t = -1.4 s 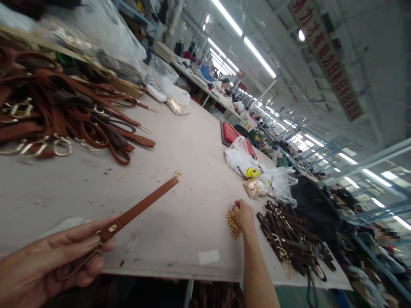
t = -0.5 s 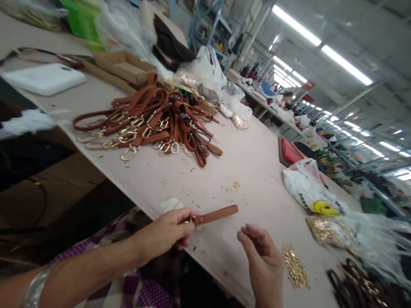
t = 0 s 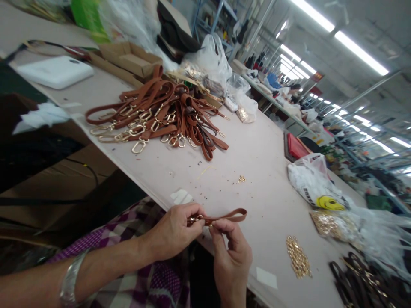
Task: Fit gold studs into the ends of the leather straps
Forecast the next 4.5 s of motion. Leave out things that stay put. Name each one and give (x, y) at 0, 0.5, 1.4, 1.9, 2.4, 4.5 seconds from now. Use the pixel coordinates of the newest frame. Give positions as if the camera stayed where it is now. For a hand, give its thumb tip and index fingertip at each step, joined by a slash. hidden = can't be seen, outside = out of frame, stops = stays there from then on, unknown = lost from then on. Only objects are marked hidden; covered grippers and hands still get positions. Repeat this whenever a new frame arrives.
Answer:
brown leather strap with gold clasp: (220, 218) (219, 221) (218, 225) (215, 239) (216, 228) hidden
left hand: (201, 223)/(206, 226) (199, 226)/(204, 230) (204, 246)/(204, 248) (188, 263)/(193, 261) (204, 257)/(205, 260) (207, 208)/(211, 208)
right hand: (215, 228)/(213, 225) (209, 235)/(208, 231) (208, 244)/(221, 230) unknown

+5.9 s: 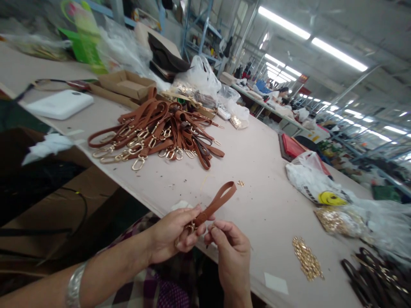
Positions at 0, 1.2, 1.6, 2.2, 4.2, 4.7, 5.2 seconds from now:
brown leather strap with gold clasp: (209, 210) (224, 223) (216, 215) (226, 217) hidden hidden hidden
right hand: (215, 227)/(210, 227) (233, 236)/(234, 231) (311, 241)/(309, 233) (299, 233)/(299, 231) unknown

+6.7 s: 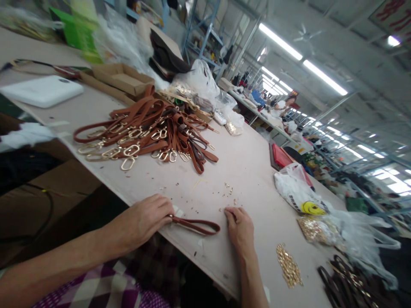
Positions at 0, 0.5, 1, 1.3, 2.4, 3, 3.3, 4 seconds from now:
brown leather strap with gold clasp: (189, 224) (197, 212) (201, 219) (203, 221) hidden (217, 230) (210, 231) (214, 239)
small gold stud: hidden hidden hidden hidden hidden (217, 241) (197, 244) (199, 250)
left hand: (172, 217)/(172, 223) (186, 220)/(189, 222) (190, 232)/(201, 225) (187, 241)/(195, 230) unknown
right hand: (229, 212)/(225, 211) (210, 226)/(207, 225) (194, 236)/(191, 236) (194, 240)/(195, 242) (285, 237)/(286, 238) (224, 248)/(227, 248) (204, 247)/(202, 253) (203, 250)/(219, 241)

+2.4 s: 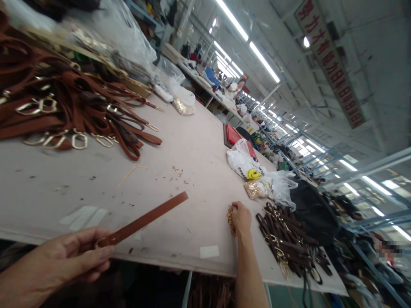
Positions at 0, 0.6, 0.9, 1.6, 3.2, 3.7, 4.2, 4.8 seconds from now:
brown leather strap with gold clasp: hidden (148, 221) (134, 226) (140, 232) hidden hidden hidden hidden
brown leather strap with gold clasp: hidden hidden hidden hidden hidden outside (26, 163) (94, 206)
small gold stud: hidden (148, 233) (112, 247) (119, 252) hidden hidden hidden hidden
right hand: (231, 203)/(232, 204) (156, 237)/(159, 235) (125, 247)/(119, 255) (123, 250)/(151, 231) unknown

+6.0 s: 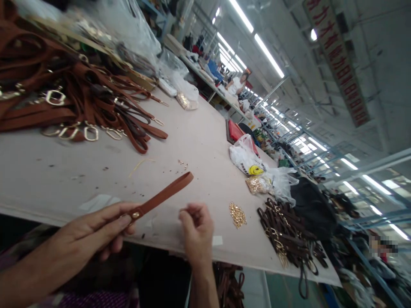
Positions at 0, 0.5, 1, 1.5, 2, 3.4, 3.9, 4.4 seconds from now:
right hand: (187, 212)/(190, 208) (234, 199)/(233, 199) (212, 201)/(213, 201) (140, 221)/(138, 221) (140, 224)/(142, 224) unknown

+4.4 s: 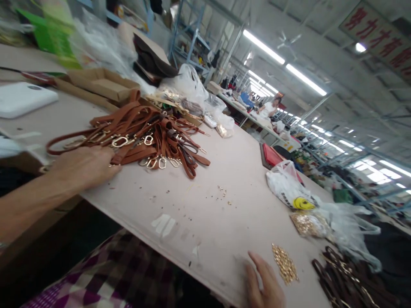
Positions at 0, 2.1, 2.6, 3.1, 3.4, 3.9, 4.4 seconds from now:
brown leather strap with gold clasp: (116, 157) (195, 240) (197, 240) (203, 238) (204, 238) (206, 233) (206, 232)
small gold stud: hidden hidden hidden (274, 242) (272, 245) (191, 251) (192, 249)
left hand: (121, 164)/(113, 165) (180, 260)/(185, 244) (190, 247)/(188, 243) (193, 254)/(195, 252) (189, 251)/(190, 254) (184, 246)/(189, 250) (182, 250)/(194, 248)
right hand: (245, 254)/(245, 244) (192, 252)/(197, 248) (263, 237)/(262, 232) (277, 244)/(274, 240) (274, 243)/(272, 240) (196, 257)/(196, 253) (197, 255)/(196, 259)

